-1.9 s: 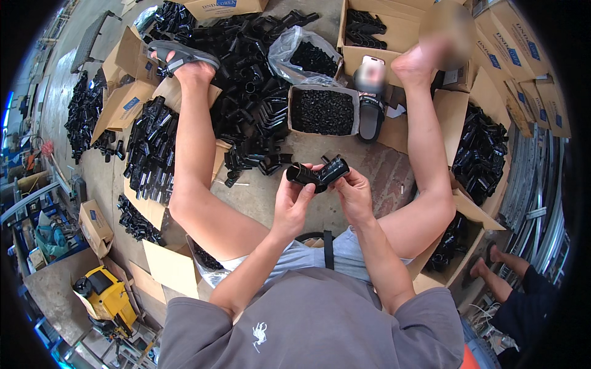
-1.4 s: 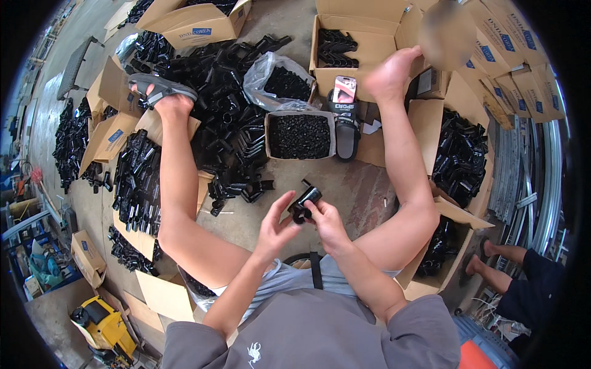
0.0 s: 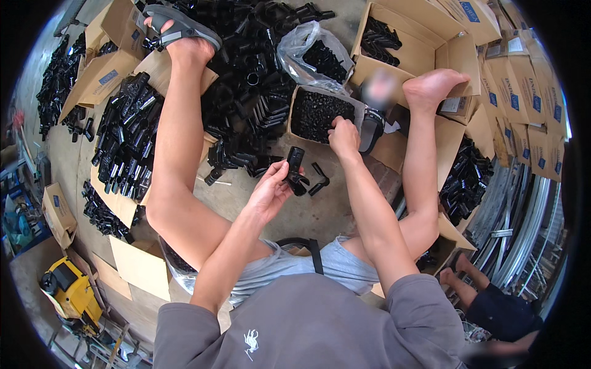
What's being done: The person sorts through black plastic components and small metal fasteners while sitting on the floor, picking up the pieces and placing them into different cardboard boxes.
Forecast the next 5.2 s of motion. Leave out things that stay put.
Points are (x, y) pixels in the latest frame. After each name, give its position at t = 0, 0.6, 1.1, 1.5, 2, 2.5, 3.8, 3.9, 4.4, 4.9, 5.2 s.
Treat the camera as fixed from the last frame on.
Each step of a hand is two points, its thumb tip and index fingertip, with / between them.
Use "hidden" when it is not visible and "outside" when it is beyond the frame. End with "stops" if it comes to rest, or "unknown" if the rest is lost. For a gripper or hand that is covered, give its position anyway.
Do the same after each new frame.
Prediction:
black pipe joint assembly: (295, 172) (290, 168) (291, 172) (305, 170) (304, 170) (305, 168) (307, 172) (307, 173) (306, 174) (310, 174) (311, 173)
left hand: (287, 163)/(291, 162) (285, 167)/(281, 157) (293, 177)/(287, 167) (306, 177)/(300, 168) (305, 175)/(300, 166) (306, 173)/(299, 164) (306, 179)/(300, 170) stops
right hand: (333, 130)/(336, 125) (313, 164)/(312, 160) (303, 174)/(300, 173) (311, 172)/(305, 170) (313, 172)/(307, 170) (314, 172)/(309, 170) (315, 177)/(314, 175) (314, 178)/(313, 176) (312, 181)/(311, 180) (315, 180)/(314, 176) (316, 179)/(314, 176)

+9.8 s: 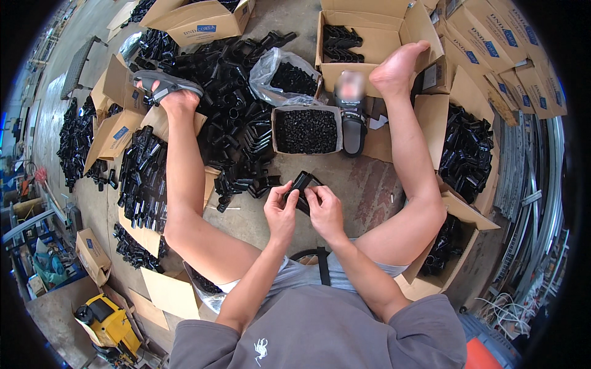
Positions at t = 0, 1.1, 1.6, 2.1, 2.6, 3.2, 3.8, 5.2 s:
black pipe joint assembly: (300, 186) (299, 184) (299, 189) (359, 226) hidden hidden hidden hidden
black angled joint half: (317, 180) (317, 180) (317, 180) (317, 180) (317, 180) (319, 195) (314, 208) (315, 222)
black angled joint half: hidden hidden hidden hidden hidden (300, 204) (306, 205) (309, 227)
left hand: (296, 192)/(292, 187) (295, 190)/(290, 184) (296, 194)/(291, 189) (336, 214)/(333, 205) (264, 165)/(256, 159) (305, 212)/(308, 214) (313, 223)/(312, 221) (305, 235)/(304, 225)
right hand: (308, 192)/(309, 192) (303, 191)/(307, 187) (310, 189)/(310, 185) (370, 213)/(362, 215) (467, 231)/(477, 230) (327, 194)/(328, 187) (316, 216)/(314, 203) (310, 221)/(310, 218)

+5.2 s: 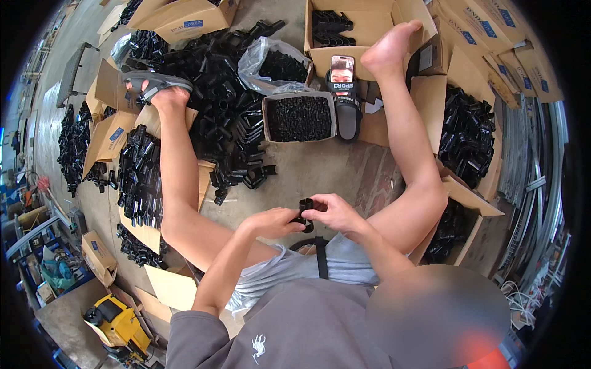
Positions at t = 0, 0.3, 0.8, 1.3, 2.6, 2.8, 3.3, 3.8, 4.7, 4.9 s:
black angled joint half: (309, 211) (302, 188) (275, 175) (250, 155) (276, 176) (274, 172) (296, 159) (304, 169) (290, 182) (284, 179)
black angled joint half: (305, 217) (295, 189) (273, 180) (261, 165) (272, 176) (272, 171) (293, 162) (300, 176) (289, 188) (284, 185)
small black bolt: hidden hidden hidden hidden hidden (310, 100) (310, 156) (317, 176) hidden hidden
left hand: (301, 225)/(300, 215) (284, 192)/(284, 181) (264, 172)/(267, 161) (253, 158)/(254, 143) (263, 167)/(263, 156) (260, 160)/(260, 151) (273, 157)/(279, 151) (284, 172)/(275, 155) (282, 178)/(289, 173) (276, 174)/(284, 172)
right hand: (305, 211)/(305, 208) (309, 186)/(309, 185) (287, 179)/(287, 172) (278, 165)/(277, 156) (292, 74)/(290, 70) (311, 101)/(311, 99) (316, 159)/(317, 155) (319, 173)/(318, 169) (294, 179)/(297, 169) (307, 145)/(308, 141)

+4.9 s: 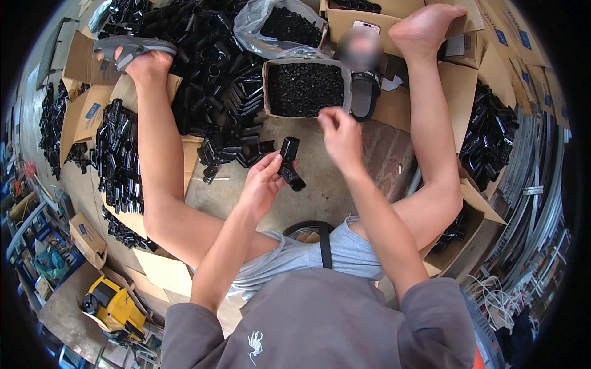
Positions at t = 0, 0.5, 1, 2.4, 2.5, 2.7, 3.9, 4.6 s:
black angled joint half: (289, 166) (287, 161) (283, 163) (280, 157) (291, 156) (293, 151) (296, 150) (295, 177)
black angled joint half: (286, 168) (285, 163) (280, 166) (277, 158) (288, 156) (290, 151) (293, 149) (291, 180)
left hand: (277, 156)/(286, 152) (275, 153)/(283, 150) (270, 159)/(270, 152) (282, 168)/(276, 155) (283, 166)/(279, 152) (286, 161)/(282, 147) (293, 163)/(289, 147) (290, 175)/(291, 165)
right hand: (316, 122)/(317, 117) (324, 101)/(323, 100) (324, 101)/(321, 101) (301, 165)/(303, 164) (304, 163)/(306, 162) (307, 165)/(308, 160) (310, 166)/(312, 159) (300, 194)/(300, 178)

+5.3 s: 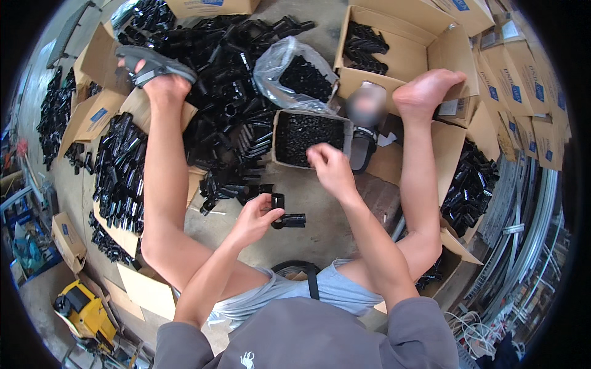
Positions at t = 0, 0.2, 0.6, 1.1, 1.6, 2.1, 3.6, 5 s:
black angled joint half: (284, 215) (287, 215) (282, 205) (287, 205) (271, 182) (296, 192) (282, 211) (287, 200)
black angled joint half: (282, 217) (284, 216) (279, 207) (284, 206) (269, 184) (293, 195) (279, 213) (284, 202)
small black bolt: hidden hidden hidden hidden (316, 167) (314, 197) hidden hidden
left hand: (283, 211)/(282, 203) (287, 209)/(285, 202) (278, 199)/(276, 192) (282, 199)/(282, 195) (253, 177)/(265, 176) (275, 193)/(291, 191) (276, 202)/(284, 202) (280, 194)/(278, 183)
right hand: (311, 154)/(310, 154) (307, 117)/(309, 119) (305, 114)/(308, 113) (309, 90)/(309, 89) (321, 153)/(321, 149) (316, 202)/(319, 197) (287, 205)/(287, 204) (308, 195)/(303, 188)

